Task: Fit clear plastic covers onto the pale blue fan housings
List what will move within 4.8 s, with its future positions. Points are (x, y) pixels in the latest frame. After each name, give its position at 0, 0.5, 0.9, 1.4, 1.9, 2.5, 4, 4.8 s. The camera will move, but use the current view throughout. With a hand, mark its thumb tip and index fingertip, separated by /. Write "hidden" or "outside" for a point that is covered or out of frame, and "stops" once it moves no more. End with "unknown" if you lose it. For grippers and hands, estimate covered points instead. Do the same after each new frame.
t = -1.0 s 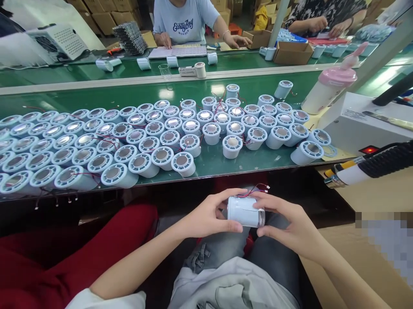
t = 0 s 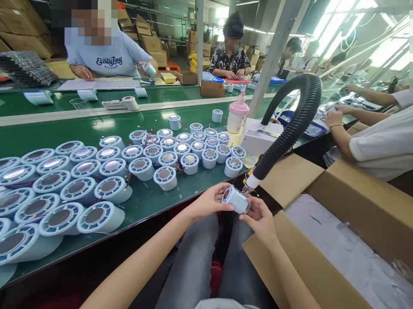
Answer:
pale blue fan housing: (235, 200) (207, 258) (204, 271) (207, 278) (205, 272) (203, 266) (155, 138) (155, 138)
clear plastic cover: (241, 204) (216, 258) (213, 271) (214, 277) (209, 272) (205, 267) (156, 140) (156, 140)
pale blue fan housing: (101, 218) (101, 218) (101, 218) (101, 218) (101, 218) (101, 218) (152, 278) (195, 260)
clear plastic cover: hidden hidden hidden hidden hidden hidden (216, 263) (204, 275)
left hand: (236, 211)/(234, 189) (204, 295)/(213, 232) outside/(210, 243) outside/(211, 254) outside/(208, 241) (194, 274)/(205, 237) outside (199, 294)/(197, 248)
right hand: (240, 216)/(246, 203) (223, 273)/(219, 242) (221, 258)/(218, 249) (220, 239)/(214, 292) (222, 289)/(210, 265) (219, 261)/(210, 240) (223, 270)/(209, 253) (206, 273)/(212, 284)

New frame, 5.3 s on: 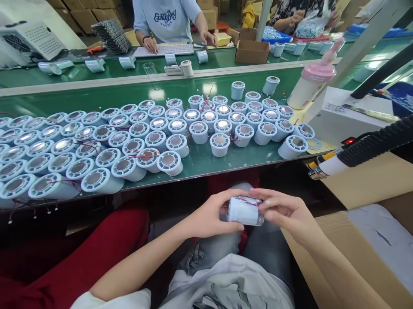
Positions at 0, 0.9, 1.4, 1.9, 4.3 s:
pale blue fan housing: (243, 210) (248, 219) (250, 222) (250, 218) (233, 86)
clear plastic cover: (252, 212) (258, 221) (260, 224) (258, 220) (233, 88)
pale blue fan housing: (170, 162) (170, 162) (170, 162) (170, 162) (201, 187)
left hand: (246, 230)/(250, 195) (247, 247)/(255, 200) (245, 249)/(258, 205) (251, 239)/(252, 201) (196, 181)/(205, 179)
right hand: (259, 216)/(256, 212) (267, 224)/(259, 208) (267, 205)/(258, 217) (270, 221)/(253, 209) (270, 224)/(261, 203)

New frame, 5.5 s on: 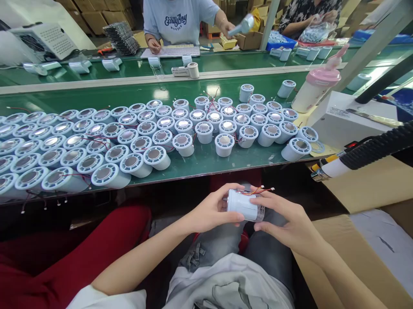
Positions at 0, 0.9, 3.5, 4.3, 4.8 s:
pale blue fan housing: (243, 205) (247, 214) (246, 71) stops
clear plastic cover: (254, 209) (257, 216) (245, 75) stops
pale blue fan housing: hidden hidden (172, 163) (193, 184) (235, 220)
left hand: (246, 220)/(247, 191) (243, 242)/(254, 196) (201, 96)/(190, 101) (191, 161)/(200, 167) (249, 206)/(250, 213)
right hand: (255, 224)/(250, 202) (266, 210)/(257, 202) unknown

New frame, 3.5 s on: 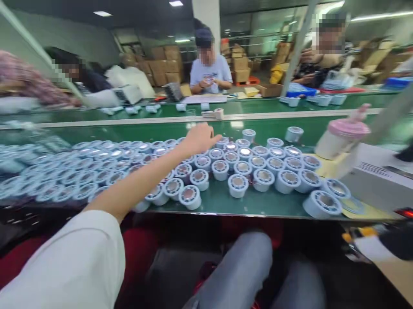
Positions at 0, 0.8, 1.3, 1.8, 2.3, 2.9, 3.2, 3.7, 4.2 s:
pale blue fan housing: (190, 197) (205, 226) (245, 288) (255, 284) (256, 282) (260, 290) (259, 292) (263, 298) (265, 301)
clear plastic cover: hidden hidden (278, 269) (270, 300) (268, 292) (272, 298) (272, 301) (274, 306) (271, 305)
left hand: (224, 140)/(214, 143) (206, 203)/(214, 207) (263, 271)/(265, 280) outside/(272, 267) outside/(266, 257) outside/(271, 263) outside/(271, 266) outside/(273, 276) outside/(270, 267)

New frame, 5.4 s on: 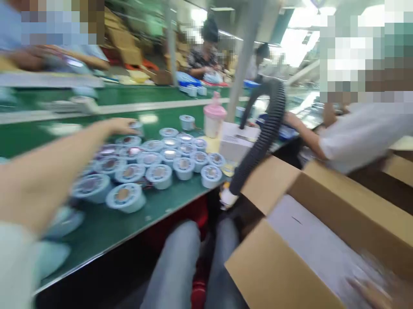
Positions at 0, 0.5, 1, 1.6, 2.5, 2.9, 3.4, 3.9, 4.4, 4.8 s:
pale blue fan housing: (126, 197) (82, 259) (130, 255) (168, 300) (175, 283) (185, 279) (184, 289) (183, 299) (184, 282) (219, 222)
clear plastic cover: hidden hidden hidden (159, 301) outside outside outside outside outside (218, 237)

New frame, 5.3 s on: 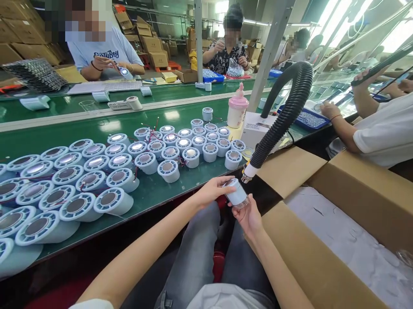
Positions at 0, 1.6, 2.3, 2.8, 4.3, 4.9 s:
pale blue fan housing: (236, 191) hidden hidden (197, 127) stops
clear plastic cover: (239, 198) hidden hidden (197, 128) stops
pale blue fan housing: (114, 202) (219, 225) (205, 221) (211, 239) (201, 226) (218, 271)
clear plastic cover: hidden hidden hidden (355, 251) (204, 224) (223, 282)
left hand: (239, 189)/(239, 177) (241, 220)/(246, 229) (220, 213)/(223, 211) (211, 211)/(219, 228) (190, 245)/(202, 204) outside/(219, 250)

